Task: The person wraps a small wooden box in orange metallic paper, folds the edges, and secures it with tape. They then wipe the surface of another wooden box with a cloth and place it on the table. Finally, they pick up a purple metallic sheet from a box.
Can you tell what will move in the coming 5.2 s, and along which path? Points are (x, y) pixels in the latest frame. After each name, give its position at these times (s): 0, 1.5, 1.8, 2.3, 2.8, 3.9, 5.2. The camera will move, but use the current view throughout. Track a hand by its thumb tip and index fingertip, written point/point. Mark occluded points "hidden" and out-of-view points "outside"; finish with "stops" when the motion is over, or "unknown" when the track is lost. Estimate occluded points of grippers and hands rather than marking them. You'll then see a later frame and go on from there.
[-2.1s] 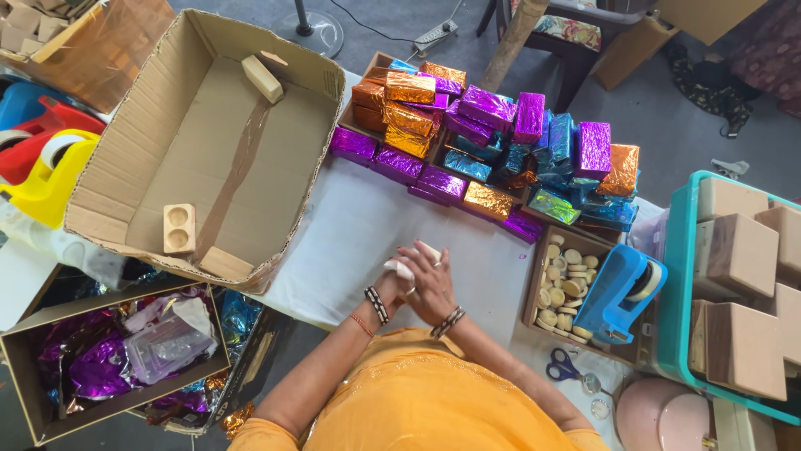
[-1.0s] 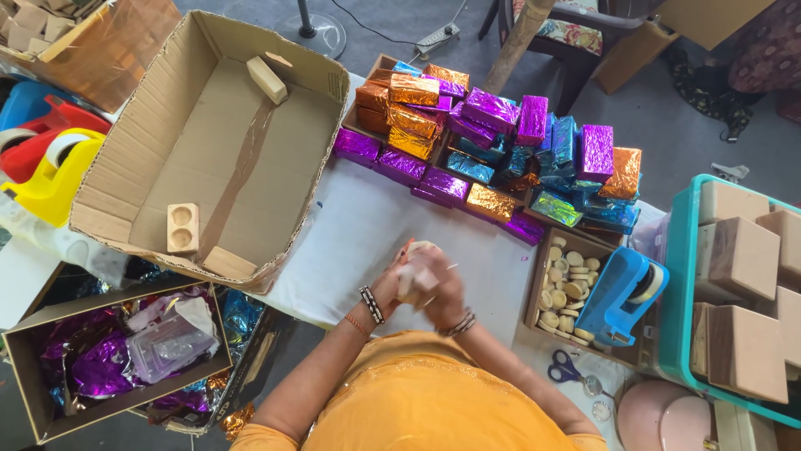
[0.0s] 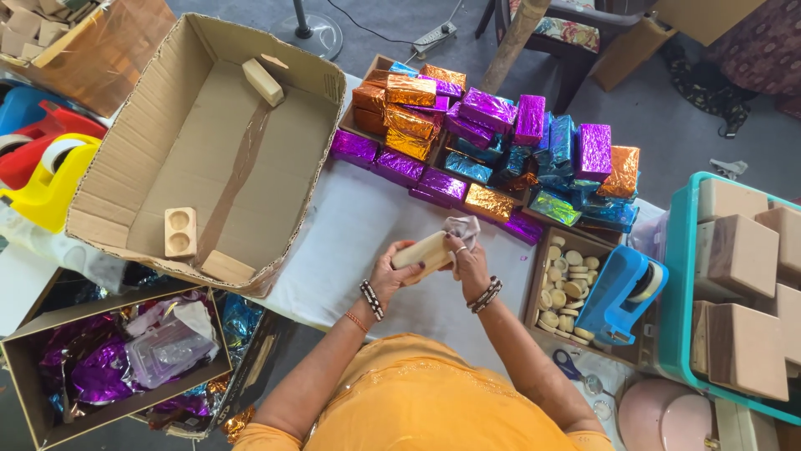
small wooden box with swivel lid: (422, 257) (426, 271) (429, 292) (409, 253) (432, 255) (430, 256) (406, 276)
white wiping cloth: (461, 231) (417, 273) (447, 240) (452, 246) (404, 274) (470, 236) (410, 264)
left hand: (418, 260)/(409, 241) (437, 279)/(437, 258) (429, 261)/(436, 260) (393, 241)/(376, 239) (408, 255)/(420, 248) (415, 259)/(421, 241) (412, 286)/(407, 267)
right hand: (451, 234)/(444, 234) (406, 285)/(405, 272) (441, 244)/(437, 244) (441, 248)/(431, 244) (403, 283)/(406, 259) (470, 233)/(459, 231) (419, 277)/(417, 251)

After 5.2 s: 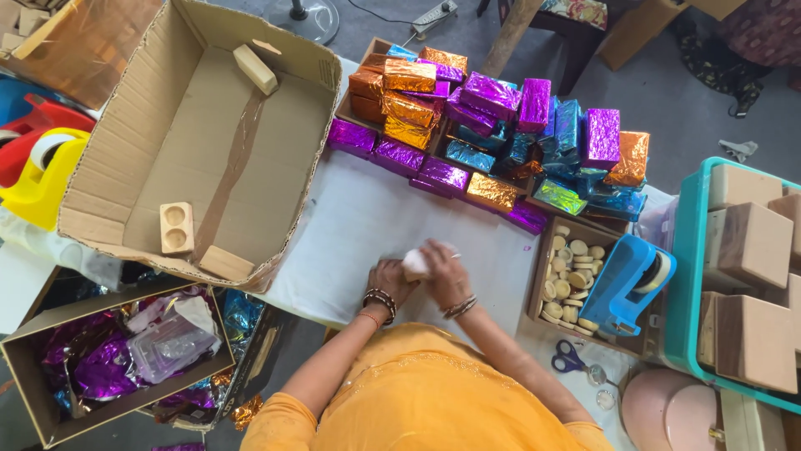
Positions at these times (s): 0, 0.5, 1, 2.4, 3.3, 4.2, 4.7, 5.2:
small wooden box with swivel lid: (411, 272) (419, 268) (431, 272) (441, 273) (420, 268) (416, 268) (436, 278) (456, 283)
white wiping cloth: (416, 261) (434, 251) (468, 245) (468, 237) (440, 261) (440, 245) (466, 246) (488, 252)
left hand: (417, 282)/(411, 262) (416, 285)/(411, 264) (430, 283)/(420, 263) (435, 276)/(439, 262) (418, 281)/(411, 262) (415, 280)/(401, 263) (434, 280)/(438, 278) (449, 283)/(453, 273)
right hand: (425, 273)/(422, 247) (436, 253)/(429, 246) (465, 244)/(466, 247) (462, 238)/(455, 235) (440, 278)/(434, 253) (435, 249)/(435, 241) (462, 242)/(450, 241) (482, 247)/(472, 245)

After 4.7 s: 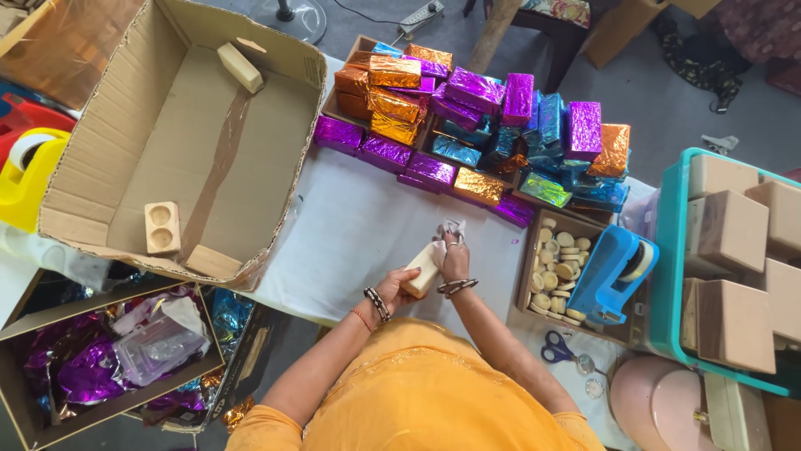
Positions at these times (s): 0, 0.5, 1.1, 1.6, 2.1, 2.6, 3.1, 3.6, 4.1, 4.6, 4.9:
small wooden box with swivel lid: (422, 269) (441, 273) (423, 266) (388, 255) (408, 256) (399, 236) (428, 252) (431, 245) stops
white wiping cloth: (448, 234) (469, 239) (451, 259) (452, 244) (480, 252) stops
left hand: (420, 271)/(424, 270) (434, 273)/(438, 264) (420, 269)/(417, 254) (383, 238)/(395, 238) (400, 231)/(417, 233) (385, 205)/(398, 206) (414, 251)/(415, 235) (408, 278)/(423, 235) (387, 240)/(395, 226) stops
right hand: (447, 233)/(436, 233) (467, 238)/(458, 236) (438, 257)/(434, 257) (443, 254)/(451, 247) (430, 268)/(444, 233) (405, 275)/(428, 248) (406, 275)/(435, 271) (455, 283)/(467, 268) (559, 276)/(563, 271) (552, 280)/(561, 270) (552, 277)/(552, 279)

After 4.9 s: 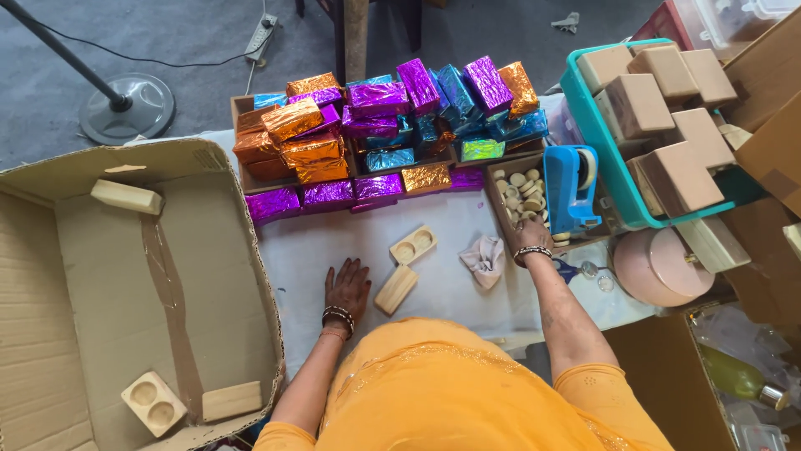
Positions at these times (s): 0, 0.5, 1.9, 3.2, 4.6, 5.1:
small round wooden disc: hidden hidden (474, 212) (422, 238) (422, 238) (424, 246)
right hand: (518, 223)/(517, 223) (518, 223)/(524, 223) (477, 222)/(475, 206) (527, 231)/(527, 224) (388, 300)/(379, 276) (421, 257)/(404, 230)

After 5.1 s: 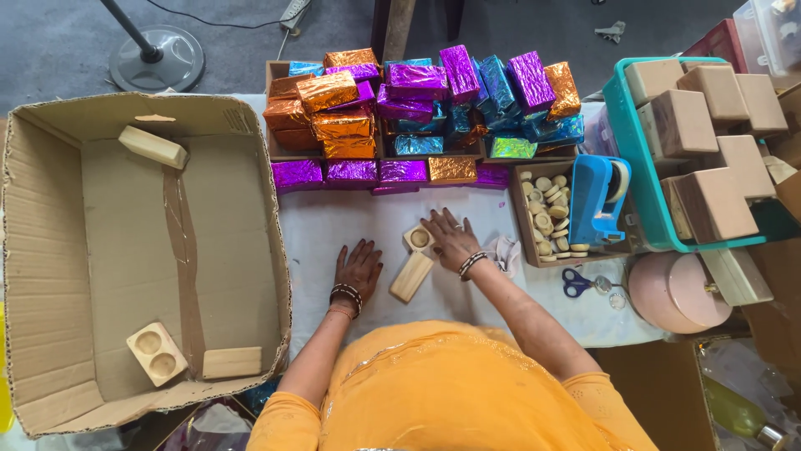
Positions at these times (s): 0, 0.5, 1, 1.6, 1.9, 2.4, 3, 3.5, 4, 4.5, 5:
small wooden box with swivel lid: (417, 254) (416, 251) (420, 252) (415, 259) (418, 260) (413, 252) (402, 263) (415, 253) (415, 254) (418, 248) (420, 241)
white wiping cloth: (503, 254) (503, 254) (503, 254) (503, 254) (503, 254) (499, 255) (415, 241) (443, 235) (438, 240) (407, 248) (450, 235)
small round wooden disc: (442, 239) (443, 247) (444, 255) hidden hidden hidden hidden hidden hidden hidden hidden
left hand: (378, 265)/(378, 252) (408, 280)/(391, 250) (408, 279)/(395, 255) (419, 276)/(403, 253) (408, 282)/(404, 244) (401, 272)/(398, 237) (406, 272)/(394, 252) (406, 270)/(396, 247) (412, 270)/(404, 251) (425, 268)/(420, 253) (415, 250)/(409, 234)
right hand: (437, 250)/(424, 220) (440, 239)/(430, 215) (443, 256)/(448, 246) (427, 280)/(424, 278) (436, 271)/(434, 267) (482, 275)/(486, 254) (405, 263)/(405, 239) (449, 239)/(452, 235) (443, 244)/(441, 245) (418, 248)/(420, 242) (459, 230)/(454, 231)

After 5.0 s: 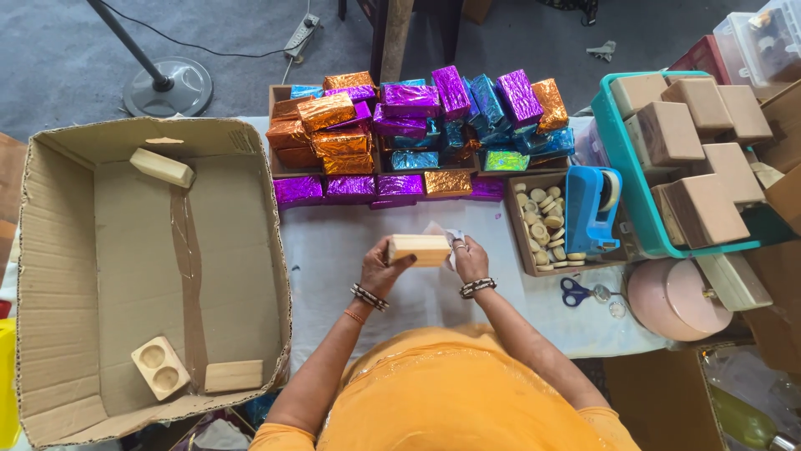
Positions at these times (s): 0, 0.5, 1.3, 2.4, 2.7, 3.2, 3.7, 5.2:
small wooden box with swivel lid: (419, 249) (412, 254) (423, 276) (414, 272) (413, 283) (418, 260) (398, 253) (428, 275)
white wiping cloth: (446, 241) (427, 245) (443, 232) (439, 242) (413, 263) (406, 278) (427, 258) (441, 225)
left hand: (414, 257)/(407, 242) (395, 241)/(400, 236) (421, 256)/(436, 256) (409, 246)/(422, 240) (403, 241)/(422, 238) (412, 253)/(421, 244) (384, 233)/(387, 231) (425, 253)/(426, 244)
right hand: (457, 238)/(452, 239) (432, 249)/(429, 250) (442, 230)/(438, 227) (437, 241)/(434, 235) (407, 260)/(403, 250) (403, 274)/(394, 263) (435, 244)/(417, 254) (445, 223)/(433, 220)

